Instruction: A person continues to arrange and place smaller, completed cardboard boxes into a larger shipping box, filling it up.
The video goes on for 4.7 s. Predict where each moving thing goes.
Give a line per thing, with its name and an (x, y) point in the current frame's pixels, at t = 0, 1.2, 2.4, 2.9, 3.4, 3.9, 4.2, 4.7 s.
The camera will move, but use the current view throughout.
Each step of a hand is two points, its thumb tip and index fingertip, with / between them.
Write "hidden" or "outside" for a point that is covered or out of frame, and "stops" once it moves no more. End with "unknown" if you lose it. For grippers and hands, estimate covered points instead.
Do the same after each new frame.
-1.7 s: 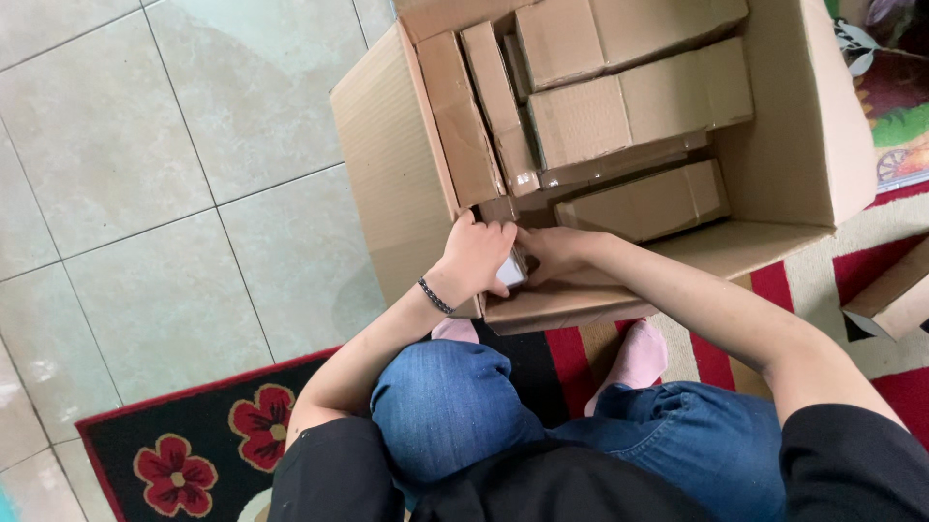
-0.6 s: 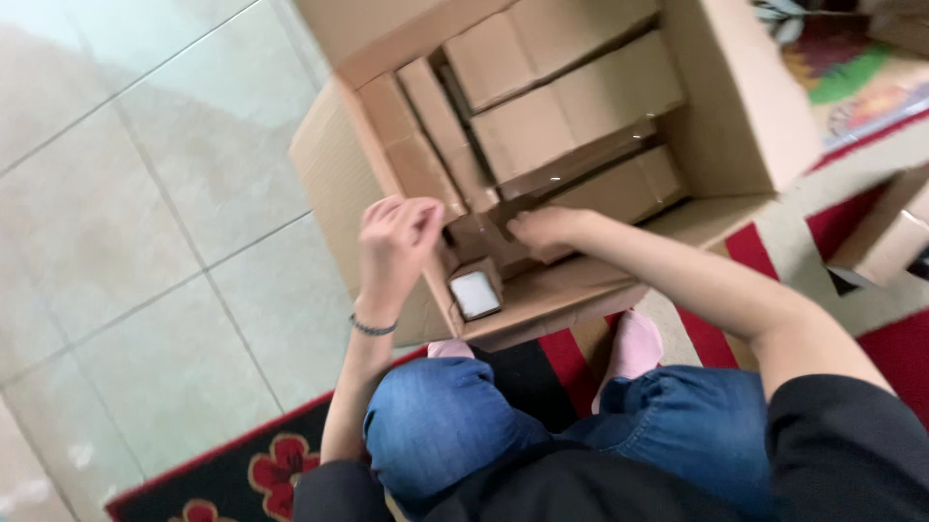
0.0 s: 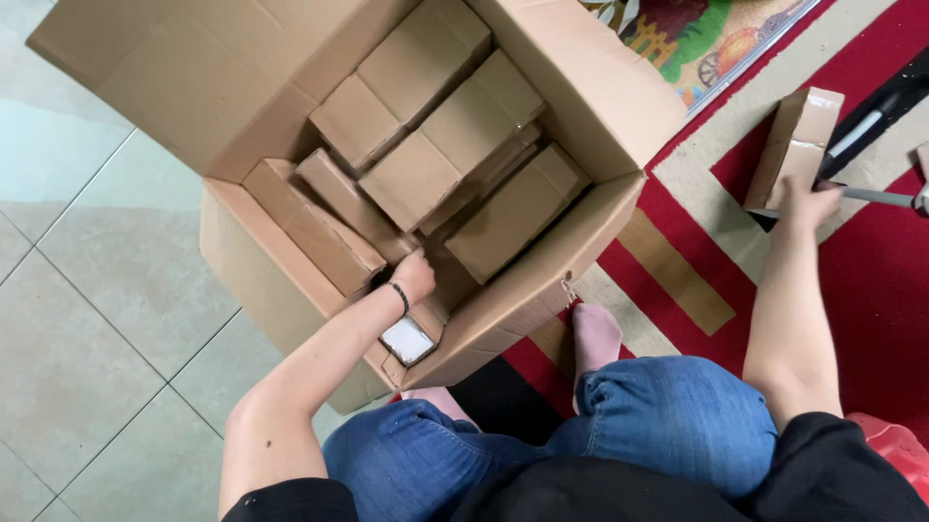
small cardboard box with white foam end: (794, 152) (630, 133) (429, 309) stops
long cardboard box with white foam end: (312, 225) (312, 225) (321, 193) (275, 221) (275, 211) (278, 210) (275, 230) (153, 312)
flat taped cardboard box: (356, 203) (346, 168) (401, 236) (363, 205) (365, 205) (401, 183) (459, 94) (455, 73)
slim cardboard box: hidden hidden hidden hidden hidden (271, 254) (350, 170) (325, 181)
left hand: (425, 288)/(425, 286) (398, 250)/(404, 257) (388, 229)/(348, 170) (319, 217)/(294, 191) (352, 263)/(315, 206) (303, 259)/(295, 205) (251, 266)/(251, 219) (201, 394)/(183, 357)
right hand: (793, 174)/(814, 179) (686, 180)/(673, 160) (421, 247)/(433, 247) (363, 275)/(368, 245) (362, 260)/(364, 263) (400, 247)/(389, 243) (459, 193)/(445, 81) (383, 254)/(378, 234)

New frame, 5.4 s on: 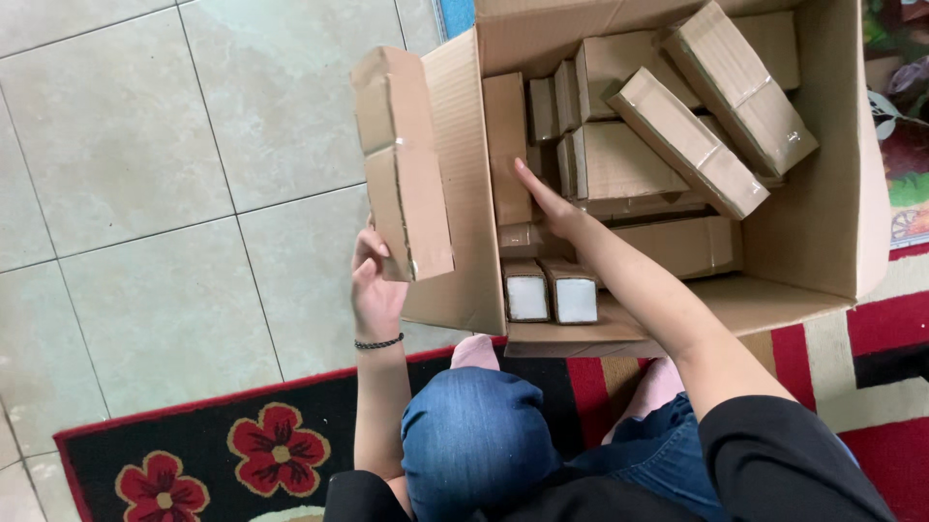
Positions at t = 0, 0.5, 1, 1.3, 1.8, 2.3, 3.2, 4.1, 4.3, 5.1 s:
long cardboard box with white foam end: (402, 162) (434, 178) (394, 177) (481, 97) (578, 93) (543, 56) (514, 68) stops
long cardboard box with white foam end: (507, 148) (524, 148) (560, 127) (815, 120) (788, 189) (753, 200) (755, 197) (557, 235) (550, 244) (527, 128)
cardboard box with recessed foam end: hidden hidden (518, 123) (716, 123) (785, 65) (731, 99) (732, 91) (584, 141) (595, 159) (739, 176)
left hand: (373, 263)/(379, 260) (430, 246)/(397, 194) (442, 247)/(412, 192) (509, 163)/(465, 96) (579, 143)/(548, 84) (513, 93)/(546, 41) (538, 105)/(517, 18) (572, 277)/(547, 202) (565, 265)/(533, 198) (479, 136)/(493, 110)
right hand: (508, 162)/(526, 176) (531, 167)/(532, 177) (550, 163)/(540, 155) (735, 204)/(733, 156) (725, 257)/(740, 204) (709, 266)/(725, 207) (711, 269)/(712, 214) (589, 199)/(591, 96) (606, 201)/(613, 117) (729, 229)/(795, 137)

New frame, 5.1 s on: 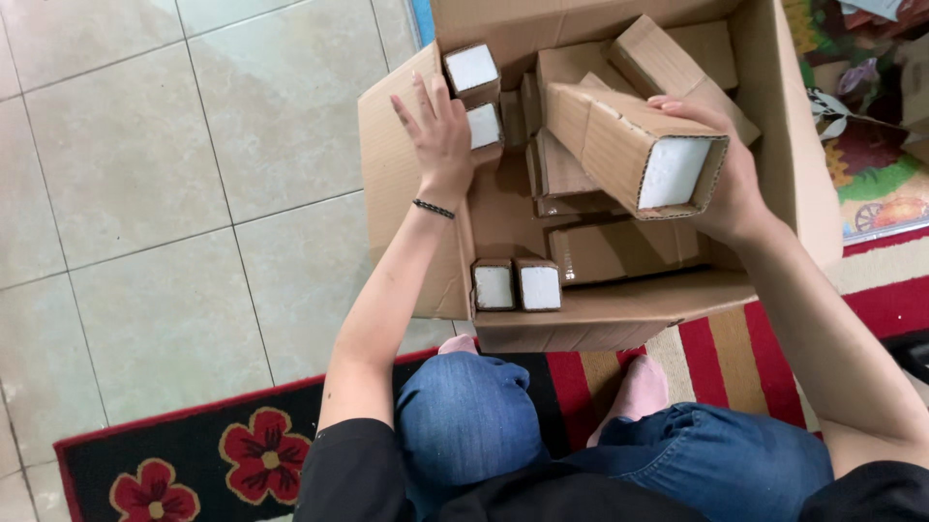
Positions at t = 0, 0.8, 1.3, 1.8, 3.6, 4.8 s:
cardboard box with recessed foam end: (636, 148) (638, 116) (544, 150) (587, 202) (561, 204) (588, 224)
left hand: (439, 140)/(449, 116) (502, 184)/(465, 124) (551, 166)/(523, 125) (566, 194)/(560, 153) (509, 222)/(539, 153) (565, 246)/(585, 180)
right hand: (636, 197)/(672, 109) (658, 182)/(668, 142) (689, 188)/(714, 112) (818, 368)/(790, 344) unknown

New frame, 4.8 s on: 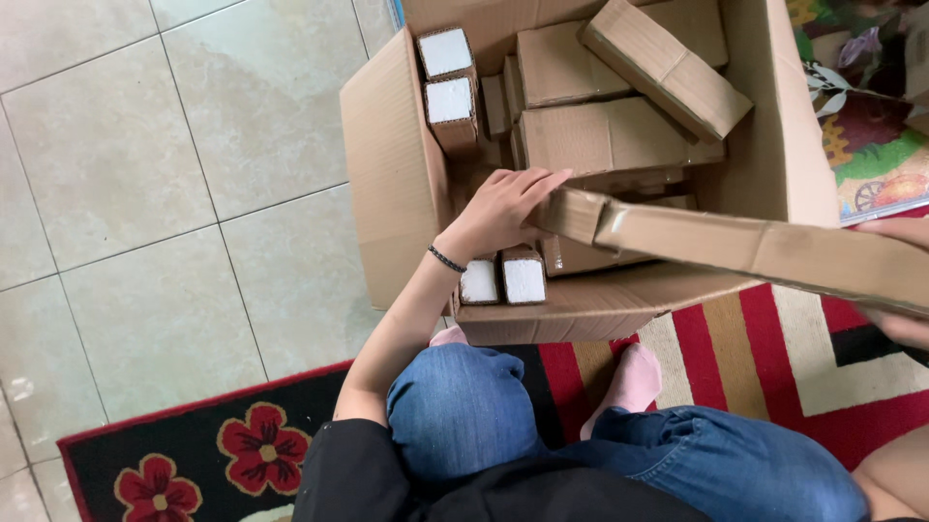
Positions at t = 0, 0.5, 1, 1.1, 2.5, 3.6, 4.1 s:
slim cardboard box: hidden (753, 256) (631, 237) (623, 240) hidden (605, 117) (605, 117)
cardboard box with recessed foam end: (569, 215) (572, 215) (527, 223) (537, 227) (538, 223) (515, 189) (528, 195)
left hand: (546, 238)/(564, 169) (547, 221)/(547, 173) (543, 264)/(523, 185) (551, 260)/(528, 199) (527, 245)/(541, 194) (434, 163)/(473, 149) (434, 162)/(472, 151)

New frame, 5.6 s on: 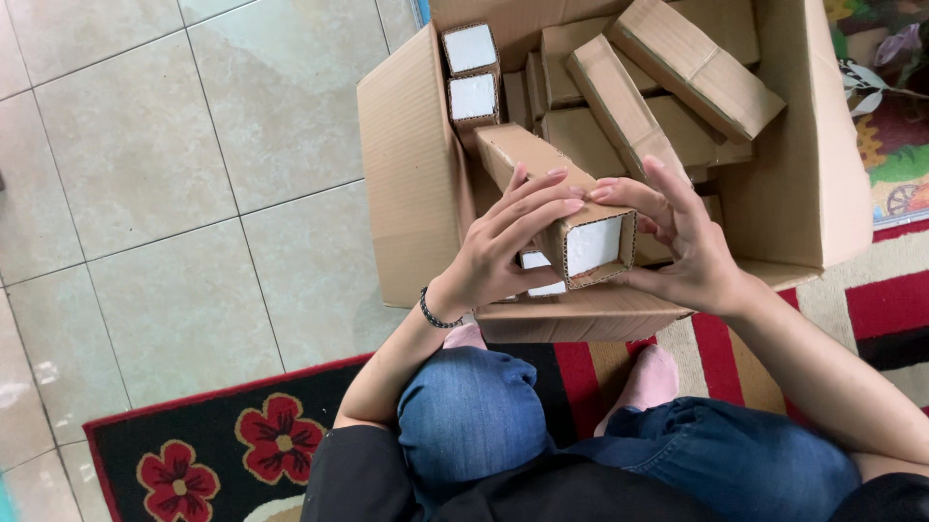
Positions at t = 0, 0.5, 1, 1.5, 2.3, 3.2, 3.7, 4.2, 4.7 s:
small cardboard box with white foam end: (497, 277) (497, 277) (497, 277) (497, 277) (497, 277) (489, 245) (479, 192) (482, 189) (486, 207)
small cardboard box with white foam end: (543, 276) (543, 276) (543, 276) (543, 276) (539, 273) (525, 164) (515, 149) stops
slim cardboard box: (624, 113) (624, 113) (624, 113) (624, 113) (624, 113) (624, 113) (624, 113) (626, 137) (542, 229)
cardboard box with recessed foam end: (556, 200) (555, 184) (511, 172) (484, 143) (473, 141) stops
left hand: (577, 265)/(574, 205) (575, 265)/(577, 221) (526, 218)/(454, 129) (491, 172)/(471, 100) (492, 198)/(468, 155) (511, 264)/(523, 234) (489, 201)/(498, 197) (482, 199)/(494, 192) (488, 230)/(478, 186)
right hand: (609, 276)/(649, 160) (594, 279)/(639, 176) (582, 262)/(608, 150) (613, 232)/(601, 195) (541, 303)/(529, 245) (532, 198)/(532, 130) (535, 160)/(515, 115) (620, 158)/(649, 122) (559, 238)/(536, 195)

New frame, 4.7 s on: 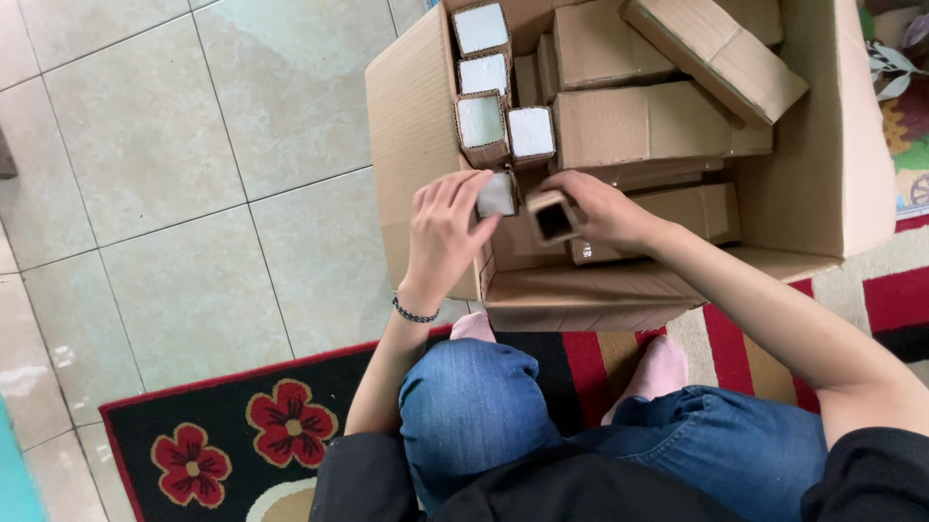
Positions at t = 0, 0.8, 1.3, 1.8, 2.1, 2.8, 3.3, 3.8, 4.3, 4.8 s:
flat taped cardboard box: (717, 52) (717, 52) (706, 50) (679, 76) (588, 215) (503, 233) (503, 247) (496, 245) (675, 153) (493, 242)
slim cardboard box: (552, 218) (544, 223) (538, 174) stops
left hand: (497, 218)/(486, 174) (551, 241)/(551, 182) (516, 187)/(517, 159) (525, 206)/(509, 165) (551, 280)/(511, 162) (508, 257)/(500, 211) (405, 205)/(405, 206) (446, 200)/(443, 204) (530, 203)/(519, 170) (476, 194)/(487, 176)
right hand: (569, 227)/(545, 183) (539, 182)/(525, 212) (711, 117)/(768, 55) (688, 175)/(729, 120) (597, 248)/(585, 196) (516, 252)/(520, 217) (600, 226)/(600, 192) (507, 268)/(486, 222) (698, 199)/(723, 130) (505, 252)/(500, 227)

